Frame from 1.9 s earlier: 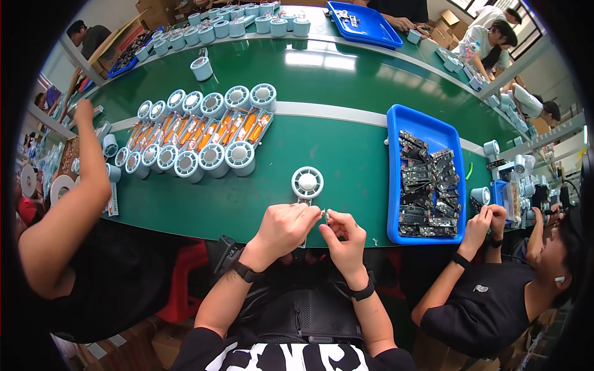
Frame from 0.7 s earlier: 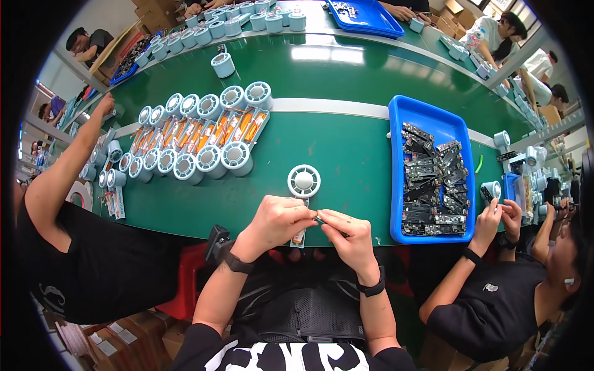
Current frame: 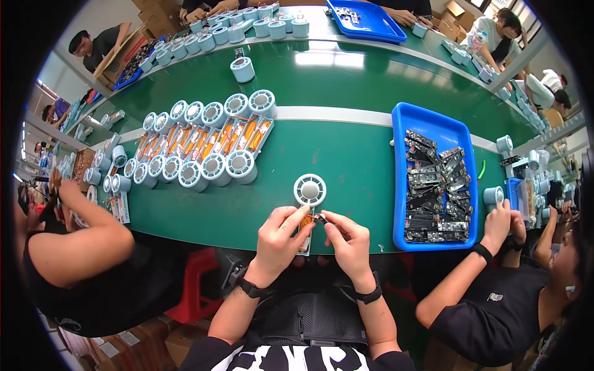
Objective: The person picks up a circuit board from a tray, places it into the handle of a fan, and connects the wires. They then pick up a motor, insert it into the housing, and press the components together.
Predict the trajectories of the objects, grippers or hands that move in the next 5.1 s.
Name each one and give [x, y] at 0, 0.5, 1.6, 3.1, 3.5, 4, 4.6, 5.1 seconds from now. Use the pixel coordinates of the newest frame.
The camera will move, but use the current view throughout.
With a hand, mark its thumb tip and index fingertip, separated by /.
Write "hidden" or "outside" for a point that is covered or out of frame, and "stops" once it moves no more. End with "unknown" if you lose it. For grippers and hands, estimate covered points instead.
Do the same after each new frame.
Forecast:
light blue handheld fan: [308, 202] [308, 202] [308, 205] [318, 207] [321, 206] [329, 203] [338, 203] [338, 202]
black circuit board: [321, 220] [330, 228] [331, 233] [337, 232] [339, 232] [346, 221] [350, 217] [348, 215]
left hand: [309, 224]/[306, 210] [305, 215]/[304, 209] [301, 218]/[302, 209] [306, 240]/[303, 214] [305, 237]/[309, 209] [300, 235]/[307, 215] [303, 245]/[302, 238] [308, 245]/[306, 239]
right hand: [325, 226]/[321, 212] [327, 226]/[327, 211] [318, 231]/[319, 215] [318, 232]/[323, 214] [319, 232]/[323, 215] [320, 223]/[324, 207] [322, 220]/[323, 206] [325, 222]/[326, 201]

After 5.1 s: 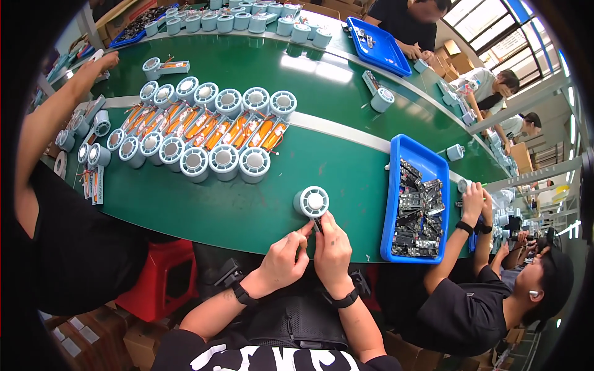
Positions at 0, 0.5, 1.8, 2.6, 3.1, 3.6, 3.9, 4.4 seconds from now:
light blue handheld fan: [314, 212] [313, 213] [382, 104] stops
black circuit board: [317, 225] [317, 224] [383, 119] stops
light blue handheld fan: [258, 152] [258, 152] [258, 152] [312, 197] [320, 195] stops
black circuit board: hidden hidden hidden hidden [415, 219] [378, 254] [302, 271] [266, 208]
left hand: [300, 252]/[300, 246] [325, 312]/[317, 308] [345, 298]/[340, 296] [332, 298]/[326, 295] [330, 296]/[323, 292] [356, 304]/[356, 291] [312, 283]/[306, 268] [274, 211]/[262, 213]
right hand: [318, 232]/[326, 213] [315, 239]/[326, 219] [315, 123]/[308, 109] [294, 180]/[316, 167] [417, 212]/[424, 209] [387, 256]/[397, 253] [300, 273]/[306, 264] [320, 232]/[322, 233]

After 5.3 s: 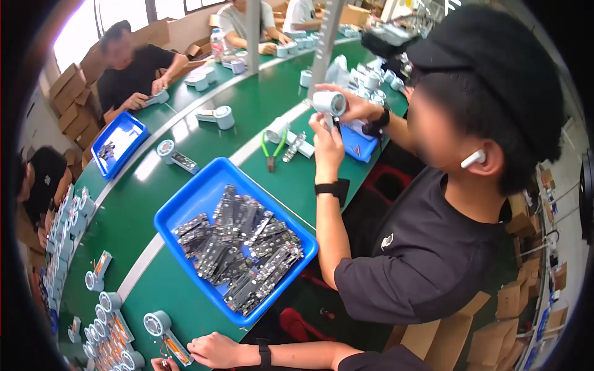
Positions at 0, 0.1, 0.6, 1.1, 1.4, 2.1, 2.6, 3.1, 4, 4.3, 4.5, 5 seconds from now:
black circuit board: hidden hidden [160, 364] [164, 356] [169, 356] [181, 348] [180, 342] [174, 343] [174, 351] stops
left hand: [168, 358]/[167, 360] [163, 360]/[164, 365] [160, 355]/[160, 361] [189, 344]/[186, 350] [184, 345]/[180, 351] [186, 345]/[175, 342] [190, 346]/[172, 336] [180, 347]/[166, 339] [178, 349]/[169, 343] stops
right hand: [193, 354]/[195, 349] [190, 352]/[193, 348] [192, 359]/[193, 355] [191, 353]/[194, 348] [194, 353]/[197, 350] [212, 337]/[228, 336] [215, 324]/[229, 324] [204, 324]/[220, 324] [200, 341]/[217, 337] [203, 345]/[220, 340] [202, 346]/[219, 342] [205, 354]/[217, 351]

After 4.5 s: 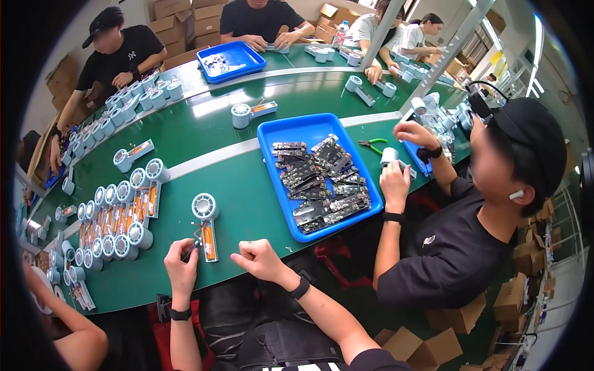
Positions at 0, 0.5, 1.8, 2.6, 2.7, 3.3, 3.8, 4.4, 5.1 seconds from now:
black circuit board: [188, 251] [189, 252] [205, 249] [182, 254] [187, 255] [187, 254] [191, 256] stops
left hand: [194, 251]/[190, 243] [195, 250]/[191, 244] [205, 252]/[202, 247] [190, 250]/[188, 247] [192, 250]/[191, 247] [192, 251]/[190, 247] [197, 254]/[194, 250] [194, 253]/[192, 248] [197, 251]/[191, 244]
right hand: [232, 257]/[252, 259] [231, 265]/[245, 267] outside outside outside outside outside [314, 286]/[321, 291] [242, 257]/[237, 234]

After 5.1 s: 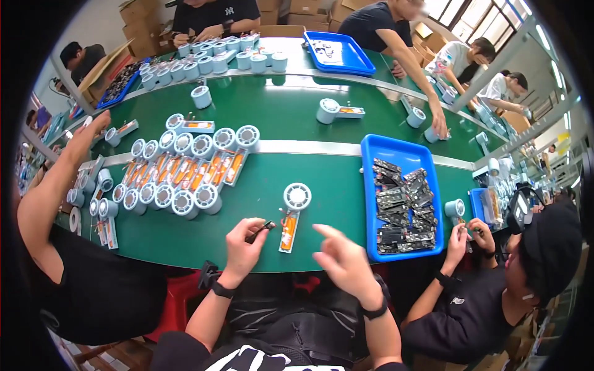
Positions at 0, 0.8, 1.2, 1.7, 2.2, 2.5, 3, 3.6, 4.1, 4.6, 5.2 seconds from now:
black circuit board: [259, 231] [259, 230] [272, 228] [262, 235] hidden hidden hidden [262, 240] [271, 243] [263, 242] [271, 233]
left hand: [263, 231]/[260, 223] [259, 236]/[253, 221] [273, 235]/[266, 226] [268, 241]/[259, 234] [366, 267]/[372, 254] [376, 281]/[382, 268] [370, 294]/[376, 283] [273, 245]/[272, 231] [282, 246]/[285, 228] [279, 240]/[279, 237] [268, 234]/[276, 218]
right hand: [320, 256]/[323, 232] [297, 241]/[296, 235] [290, 231]/[289, 223] [314, 240]/[316, 234] [280, 245]/[290, 252] [278, 237]/[293, 247] [292, 234]/[303, 248] [289, 238]/[287, 235] stops

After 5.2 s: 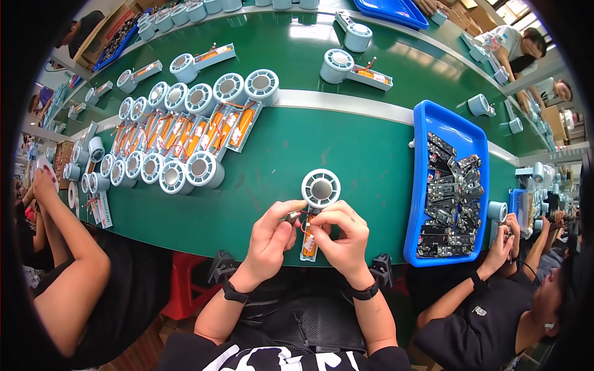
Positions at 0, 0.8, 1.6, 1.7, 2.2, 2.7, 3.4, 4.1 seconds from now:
black circuit board: [291, 219] [294, 221] [301, 223] [300, 222] [302, 220] [303, 219] [304, 221] [306, 224]
left hand: [286, 221]/[299, 199] [284, 226]/[296, 207] [299, 231]/[302, 212] [298, 230]/[300, 211] [300, 228]/[302, 211] [301, 226]/[303, 209] [302, 229]/[307, 211] [305, 232]/[314, 216]

